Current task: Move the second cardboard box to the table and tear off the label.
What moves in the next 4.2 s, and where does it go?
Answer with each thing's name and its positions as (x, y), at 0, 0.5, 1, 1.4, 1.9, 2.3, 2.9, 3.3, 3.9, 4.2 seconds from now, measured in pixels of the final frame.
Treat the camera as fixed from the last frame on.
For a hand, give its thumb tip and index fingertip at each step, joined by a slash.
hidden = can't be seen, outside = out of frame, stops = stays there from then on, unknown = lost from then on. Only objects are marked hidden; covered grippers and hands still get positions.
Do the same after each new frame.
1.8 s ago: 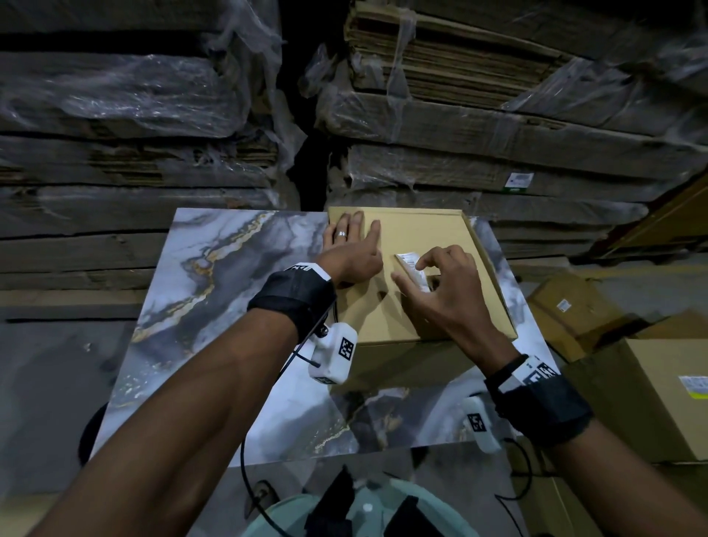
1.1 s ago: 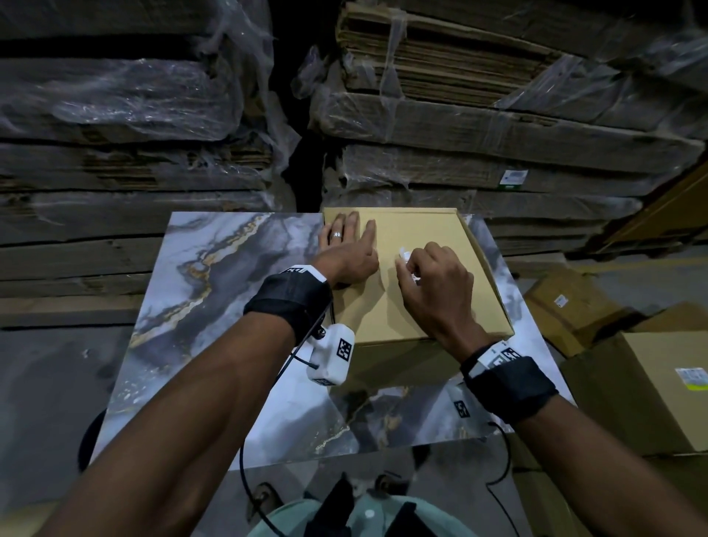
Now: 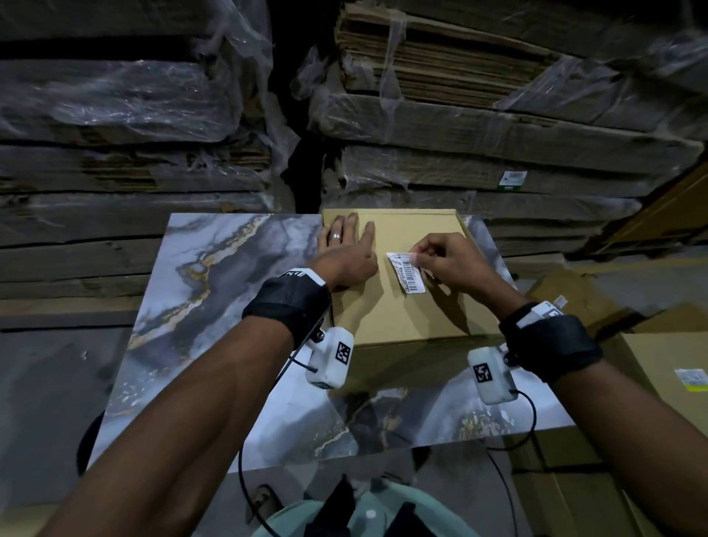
white barcode label: (406, 272) (407, 272) (407, 273) (405, 273) (405, 273) (407, 274) (406, 271) (405, 272) (411, 258) (447, 242)
right hand: (414, 256)/(412, 257) (422, 256)/(417, 257) (441, 253)/(436, 245) (415, 273)/(419, 269) (418, 263)/(418, 265) (423, 264)/(422, 265) (448, 262)/(439, 247) (419, 275)/(421, 280) (425, 262)/(427, 266) (457, 253)/(451, 258)

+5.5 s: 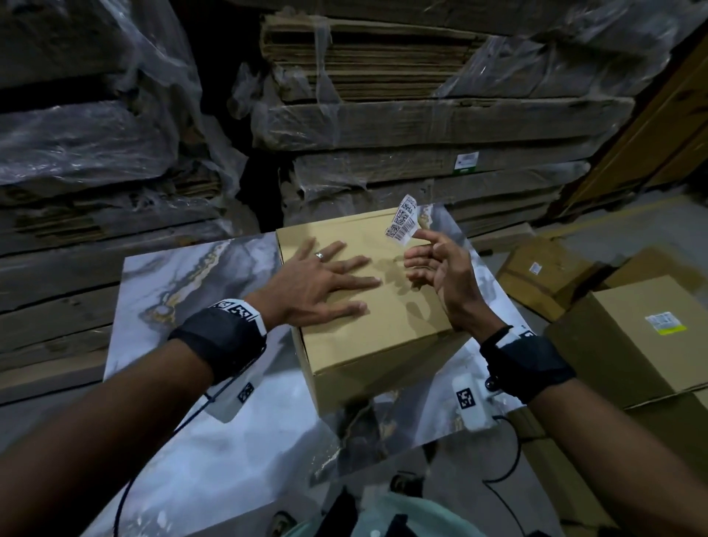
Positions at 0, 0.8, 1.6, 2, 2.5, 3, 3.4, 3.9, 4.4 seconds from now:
tan cardboard box with lid seam: (365, 304) (365, 304) (365, 304) (365, 304) (365, 304) (365, 304) (361, 312) (361, 312) (357, 322)
left hand: (364, 304)/(380, 276) (378, 319)/(387, 279) (373, 282)/(388, 272) (383, 297)/(394, 286) (379, 310)/(393, 290) (372, 316)/(382, 291) (361, 287)/(371, 268) (373, 284)/(385, 265) (359, 341)/(361, 279)

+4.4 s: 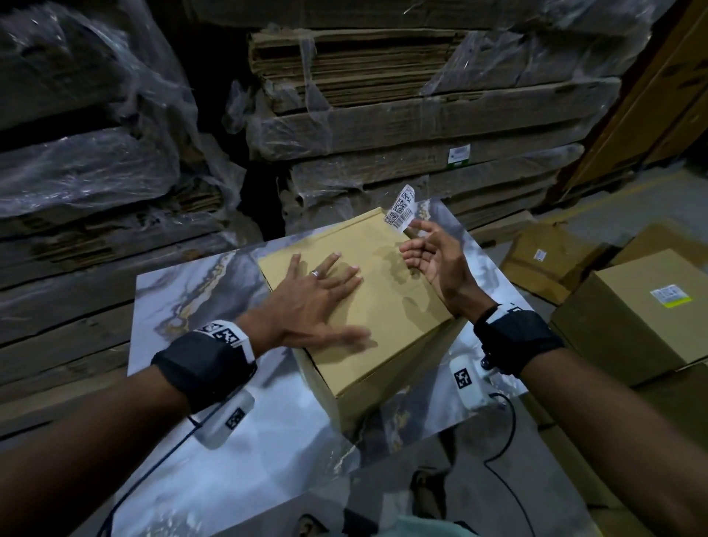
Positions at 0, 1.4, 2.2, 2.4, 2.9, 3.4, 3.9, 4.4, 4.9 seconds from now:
tan cardboard box with lid seam: (361, 312) (351, 326) (362, 328) (368, 329) (359, 334) (238, 405) outside outside outside
white barcode label: (402, 209) (375, 221) (388, 235) (383, 231) (369, 235) (220, 282) outside outside outside
left hand: (364, 332)/(362, 274) (318, 350)/(304, 280) (329, 313)/(290, 280) (334, 316)/(296, 291) (310, 341)/(291, 321) (171, 442)/(141, 416) outside outside outside
right hand: (427, 235)/(410, 225) (395, 261)/(388, 236) (391, 286)/(405, 239) (388, 283)/(402, 234) (372, 293)/(386, 239) (246, 366)/(251, 285) outside outside outside

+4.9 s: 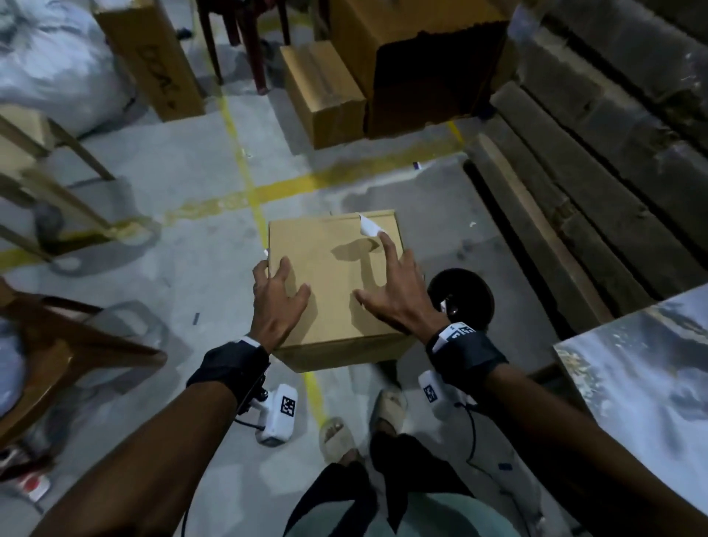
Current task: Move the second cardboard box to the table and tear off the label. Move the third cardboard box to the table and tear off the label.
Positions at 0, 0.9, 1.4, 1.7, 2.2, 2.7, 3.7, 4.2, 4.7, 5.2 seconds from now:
tan cardboard box with lid seam: (337, 288) (307, 315) (318, 310) (319, 309) (322, 309) (320, 300) stops
white barcode label: (370, 226) (321, 281) (331, 278) (333, 279) (334, 290) (430, 305) (442, 300) hidden hidden hidden
left hand: (306, 286)/(284, 264) (287, 317)/(271, 308) (303, 313)/(290, 306) (306, 313)/(292, 306) (319, 316)/(300, 307) (384, 311)/(379, 295) (415, 303)/(414, 291) (421, 290)/(418, 284) (423, 304)/(421, 297) (442, 427)/(444, 408)
right hand: (355, 290)/(385, 233) (327, 330)/(330, 280) (323, 317)/(340, 280) (324, 315)/(340, 280) (337, 321)/(342, 291) (435, 314)/(431, 313) (461, 312)/(462, 314) (454, 303)/(456, 305) (450, 300)/(439, 317) (452, 422)/(443, 422)

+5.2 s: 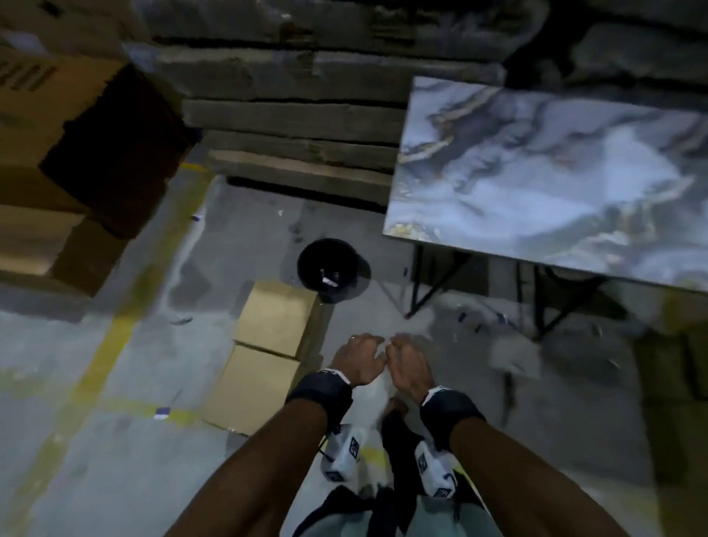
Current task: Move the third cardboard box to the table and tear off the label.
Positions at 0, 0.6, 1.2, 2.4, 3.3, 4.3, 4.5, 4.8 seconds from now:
left hand: (385, 355)/(378, 342) (660, 419)/(626, 404) outside outside outside outside outside outside
right hand: (389, 344)/(389, 350) (672, 419)/(639, 431) outside outside unknown

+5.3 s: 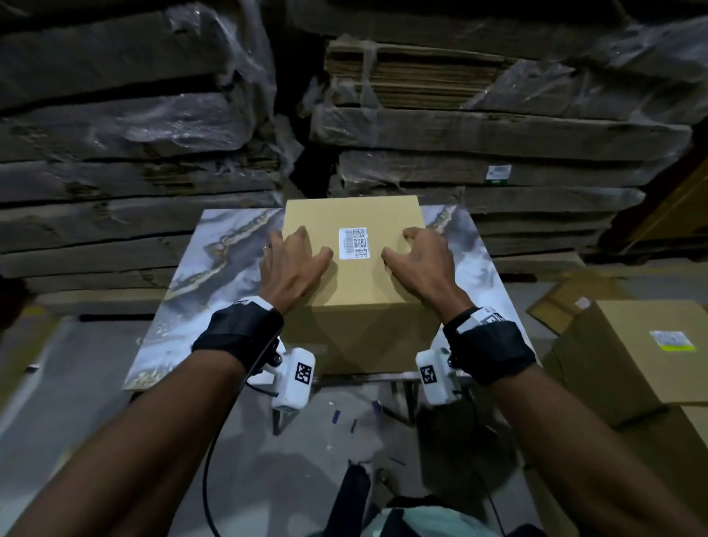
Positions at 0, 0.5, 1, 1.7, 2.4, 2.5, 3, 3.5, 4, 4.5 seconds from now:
tan cardboard box with QR sticker: (357, 279) (347, 265) stops
left hand: (326, 250)/(308, 243) (319, 240)/(299, 229) (323, 218)/(316, 200) (314, 229)/(317, 205) (318, 231)/(318, 205) stops
right hand: (384, 249)/(400, 248) (375, 235)/(387, 223) (362, 224)/(368, 212) (349, 230)/(353, 215) (353, 225)/(351, 219) (353, 224)/(351, 218) (349, 223)/(343, 218) (325, 243)/(338, 241) (328, 246)/(336, 240) (331, 225)/(326, 217)

